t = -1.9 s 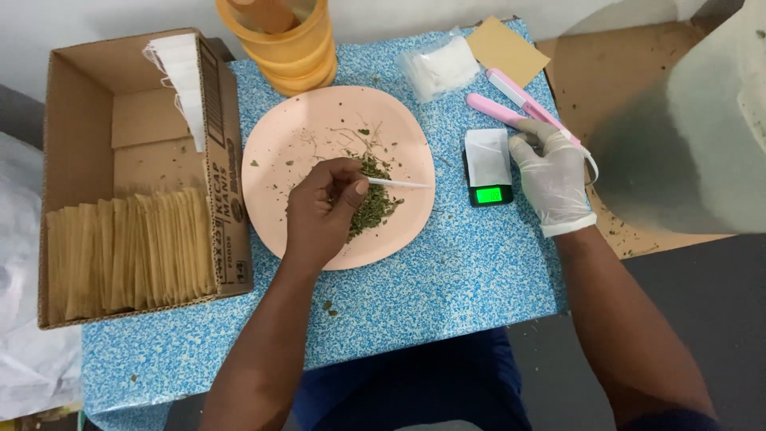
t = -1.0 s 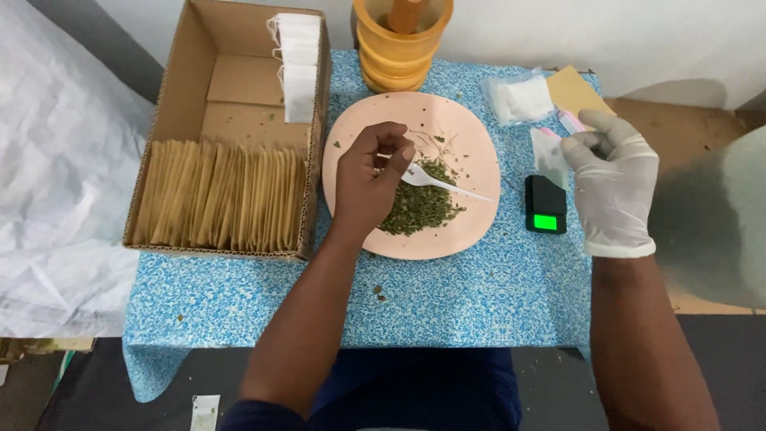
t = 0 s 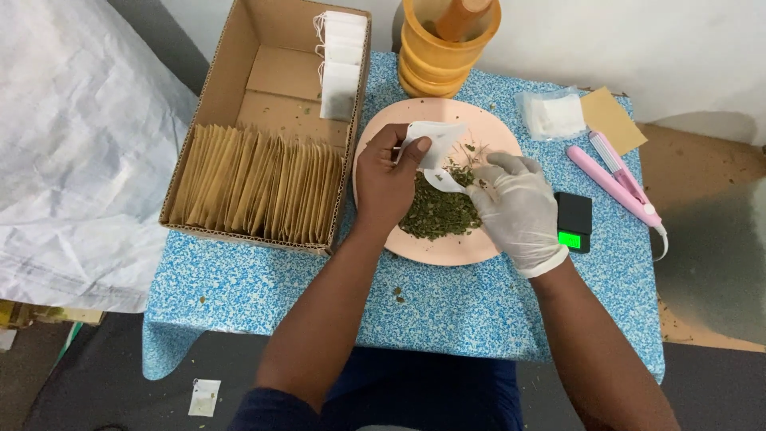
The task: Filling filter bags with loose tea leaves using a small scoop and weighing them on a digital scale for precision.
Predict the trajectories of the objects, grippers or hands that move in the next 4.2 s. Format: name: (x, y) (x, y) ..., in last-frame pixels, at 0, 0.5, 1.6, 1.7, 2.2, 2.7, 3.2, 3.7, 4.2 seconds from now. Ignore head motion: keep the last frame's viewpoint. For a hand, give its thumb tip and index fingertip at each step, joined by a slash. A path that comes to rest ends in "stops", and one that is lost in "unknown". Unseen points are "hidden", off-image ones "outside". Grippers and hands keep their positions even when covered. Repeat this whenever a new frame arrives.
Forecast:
white filter bag: (436, 144) (436, 145) (440, 148) (440, 149) (442, 149) (452, 161) (460, 170) stops
white plastic spoon: (463, 189) (470, 189) (477, 183) (476, 185) (484, 188) (535, 151) (526, 146) stops
left hand: (419, 137)/(423, 135) (416, 137)/(423, 145) (419, 141)/(429, 143) (420, 141)/(430, 143) (424, 137)/(433, 140) (436, 152)/(428, 168) (444, 163)/(439, 173) stops
right hand: (470, 187)/(475, 175) (480, 196)/(483, 190) (485, 184)/(482, 175) (486, 186)/(480, 177) (497, 189)/(487, 180) (551, 159)/(542, 144) (545, 151)/(533, 142) stops

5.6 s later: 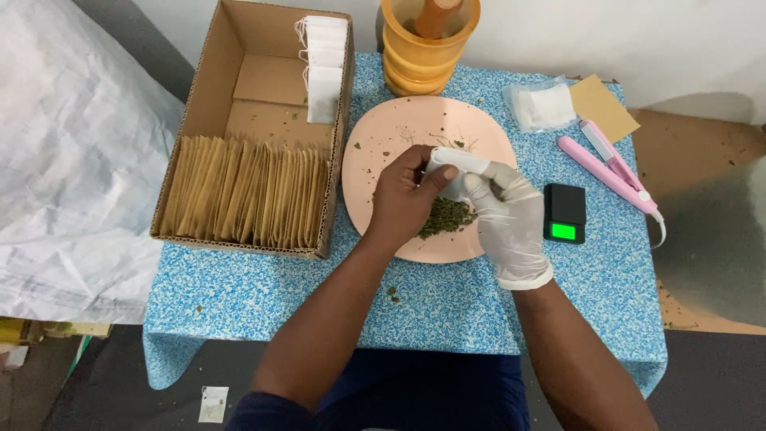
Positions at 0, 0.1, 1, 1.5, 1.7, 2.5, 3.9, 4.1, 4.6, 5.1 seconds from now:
white filter bag: (457, 171) (462, 170) (458, 173) (452, 175) (449, 174) (445, 175) (442, 175) (442, 175) (441, 176) (458, 187)
left hand: (450, 165)/(449, 158) (456, 168)/(451, 152) (452, 167)/(452, 154) (450, 166)/(448, 162) (448, 164)/(447, 161) (447, 167)/(446, 163) (446, 168)/(445, 162) (447, 168)/(445, 162) (445, 168)/(443, 162) (459, 178)/(455, 171)
right hand: (465, 172)/(467, 163) (472, 173)/(475, 163) (458, 182)/(467, 166) (580, 185)/(578, 169) (607, 200)/(599, 178) (596, 210)/(589, 182) (669, 215)/(627, 191) (651, 220)/(613, 198) (612, 213)/(598, 201) (583, 206)/(587, 189)

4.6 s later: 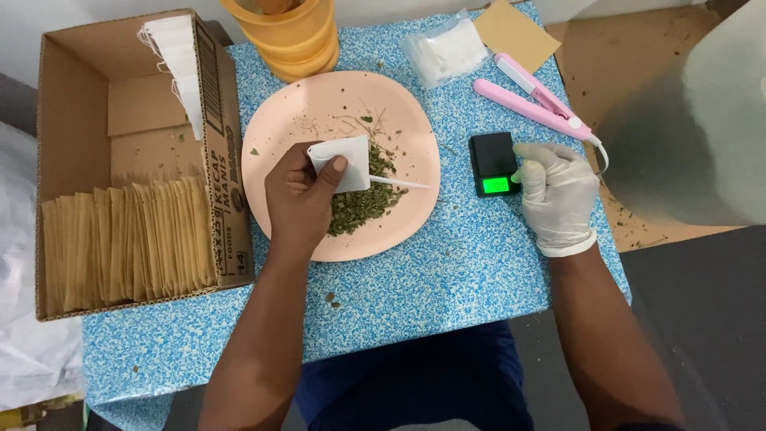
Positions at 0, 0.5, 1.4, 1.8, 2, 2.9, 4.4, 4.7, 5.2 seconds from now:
white filter bag: (342, 164) (359, 172) (390, 164) (489, 129) (500, 131) (496, 144) stops
left hand: (337, 157)/(336, 150) (350, 165)/(347, 157) (367, 170)/(358, 148) (357, 165)/(350, 141) (353, 164)/(350, 143) (354, 166)/(351, 145) stops
right hand: (527, 157)/(517, 144) (492, 159)/(492, 139) (408, 174)/(421, 136) (499, 143)/(521, 101) (517, 139)/(537, 97) (514, 146)/(530, 118) (541, 135)/(544, 118) stops

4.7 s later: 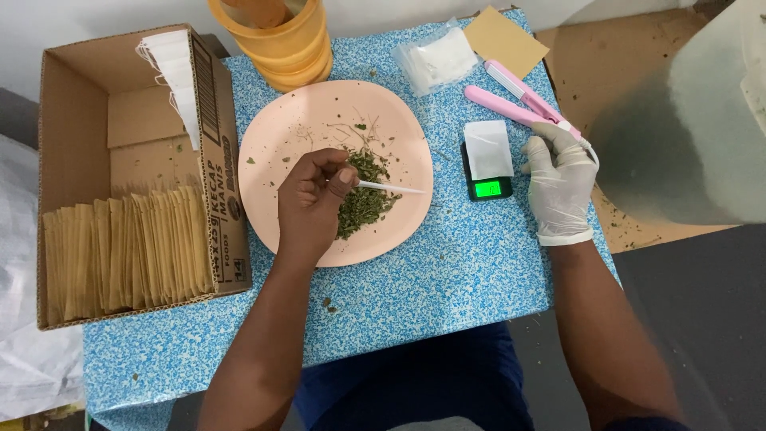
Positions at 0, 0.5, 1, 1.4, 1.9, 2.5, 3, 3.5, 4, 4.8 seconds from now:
left hand: (346, 171)/(347, 156) (346, 172)/(345, 157) (348, 172)/(347, 156) (345, 172)/(346, 158) (343, 172)/(346, 157) (346, 174)/(349, 159) (350, 174)/(349, 159) (353, 175)/(352, 162) (358, 176)/(357, 162) (362, 179)/(361, 165)

